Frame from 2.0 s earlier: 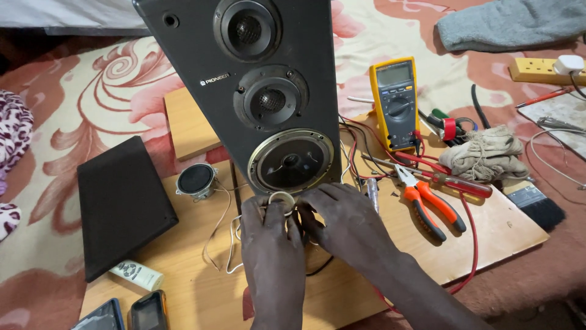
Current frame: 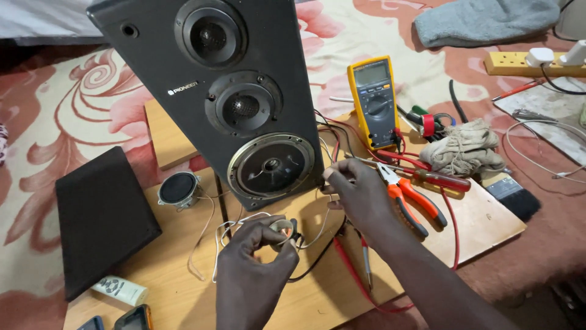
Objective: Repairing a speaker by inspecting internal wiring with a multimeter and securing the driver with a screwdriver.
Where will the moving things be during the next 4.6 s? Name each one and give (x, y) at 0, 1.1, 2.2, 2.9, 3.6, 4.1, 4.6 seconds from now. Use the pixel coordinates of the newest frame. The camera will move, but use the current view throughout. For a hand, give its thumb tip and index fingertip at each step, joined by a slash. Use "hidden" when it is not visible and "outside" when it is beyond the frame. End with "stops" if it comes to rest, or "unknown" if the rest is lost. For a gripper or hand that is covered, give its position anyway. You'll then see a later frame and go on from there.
left hand: (287, 247)/(285, 254) (252, 177)/(262, 176) (256, 174)/(258, 185) (258, 176)/(260, 181) (250, 179)/(254, 185) (252, 182)/(254, 187) (254, 186)/(255, 182)
right hand: (330, 172)/(326, 176) (304, 179)/(304, 177) (269, 172)/(274, 160) (262, 176)/(264, 163) (264, 175)/(260, 170) (262, 180)/(264, 176) (263, 178)/(262, 182)

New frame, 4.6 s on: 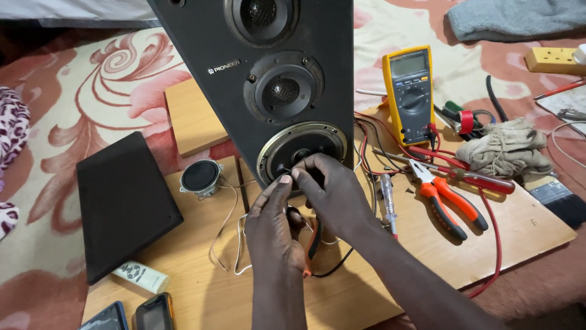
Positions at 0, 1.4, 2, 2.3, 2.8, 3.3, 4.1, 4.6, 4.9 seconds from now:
left hand: (287, 179)/(285, 176) (282, 175)/(292, 177) (283, 179)/(282, 176) (284, 180)/(284, 174) (280, 179)/(287, 180) (258, 172)/(284, 178) (278, 176)/(283, 174) (282, 181)/(291, 194) (306, 196)/(315, 199)
right hand: (297, 172)/(294, 176) (291, 174)/(302, 174) (290, 176)/(292, 173) (292, 171)/(293, 173) (287, 178)/(289, 170) (294, 173)/(292, 176) (318, 180)/(311, 163) (351, 180)/(343, 176) (357, 183)/(356, 181)

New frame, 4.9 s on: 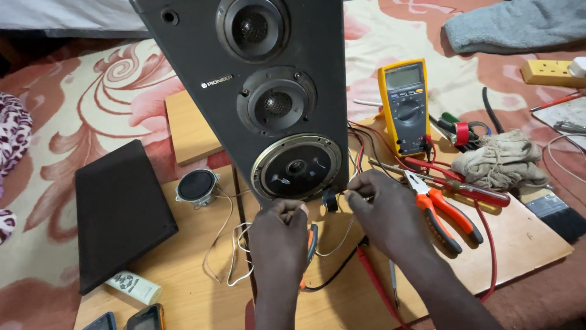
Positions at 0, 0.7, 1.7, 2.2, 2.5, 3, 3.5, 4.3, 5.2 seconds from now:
small roll of tape: (331, 200) (332, 214) (312, 196) (312, 193) (315, 200) (312, 235) (321, 242) hidden hidden
left hand: (300, 209)/(309, 211) (318, 213)/(326, 208) (319, 208)/(319, 209) (318, 211)/(316, 204) (322, 216)/(320, 202) (318, 248)/(323, 240) (323, 256)/(334, 243) (328, 211)/(329, 205) (315, 170)/(316, 168)
right hand: (351, 195)/(351, 193) (341, 210)/(322, 210) (337, 201)/(336, 191) (339, 199)/(338, 184) (335, 204)/(329, 199) (336, 235)/(331, 233) (343, 236)/(341, 239) (360, 198)/(359, 191) (341, 167)/(329, 159)

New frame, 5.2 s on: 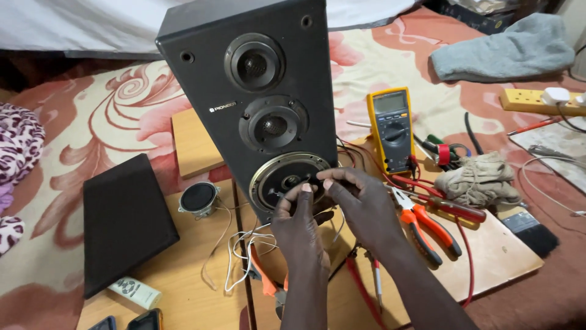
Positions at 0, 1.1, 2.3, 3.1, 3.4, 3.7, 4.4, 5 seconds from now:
left hand: (306, 186)/(307, 184) (307, 187)/(310, 183) (309, 188)/(313, 186) (304, 195)/(307, 186) (302, 190)/(298, 186) (302, 193)/(288, 189) (309, 195)/(288, 182) (308, 191)/(288, 181)
right hand: (328, 184)/(318, 176) (318, 180)/(327, 183) (312, 182)/(310, 187) (312, 177)/(312, 195) (313, 177)/(313, 190) (310, 181)/(306, 195) (313, 187)/(308, 188) (309, 186)/(307, 188)

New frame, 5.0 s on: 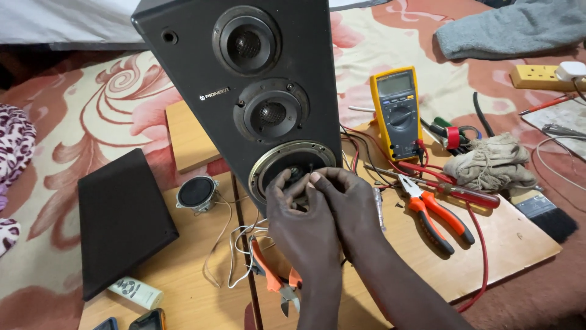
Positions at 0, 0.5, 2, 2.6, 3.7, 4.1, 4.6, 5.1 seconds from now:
left hand: (312, 181)/(290, 171) (309, 185)/(293, 177) (305, 180)/(308, 177) (305, 181)/(309, 179) (261, 189)/(267, 191) (255, 189)/(263, 194) (269, 189)/(277, 190) (273, 187)/(277, 187)
right hand: (313, 176)/(311, 178) (313, 176)/(308, 179) (312, 168)/(308, 178) (312, 171)/(307, 176) (308, 169)/(305, 174) (296, 189)/(298, 178) (287, 188)/(286, 187) (288, 186)/(287, 188)

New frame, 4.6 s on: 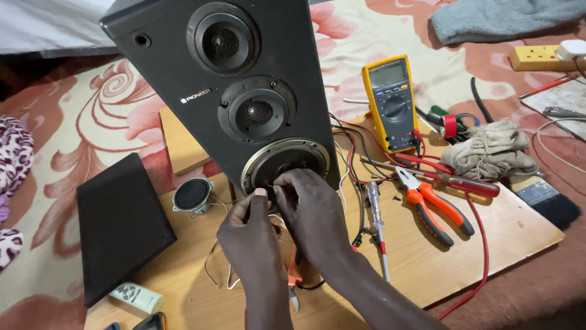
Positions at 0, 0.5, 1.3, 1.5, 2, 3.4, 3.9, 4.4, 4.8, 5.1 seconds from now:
left hand: (258, 191)/(267, 190) (263, 188)/(268, 188) (267, 179)/(234, 174) (268, 178)/(240, 175) (258, 177)/(234, 179) (156, 253)/(168, 253) (165, 238)/(171, 234) (175, 235)/(177, 240) (133, 238)/(141, 239) (137, 240)/(143, 235)
right hand: (277, 188)/(277, 187) (278, 186)/(278, 188) (317, 165)/(325, 144) (308, 166)/(321, 144) (319, 161)/(335, 140) (344, 242)/(338, 238) (337, 237)/(332, 233) (331, 227)/(325, 224) (328, 231)/(323, 228) (330, 228)/(324, 221)

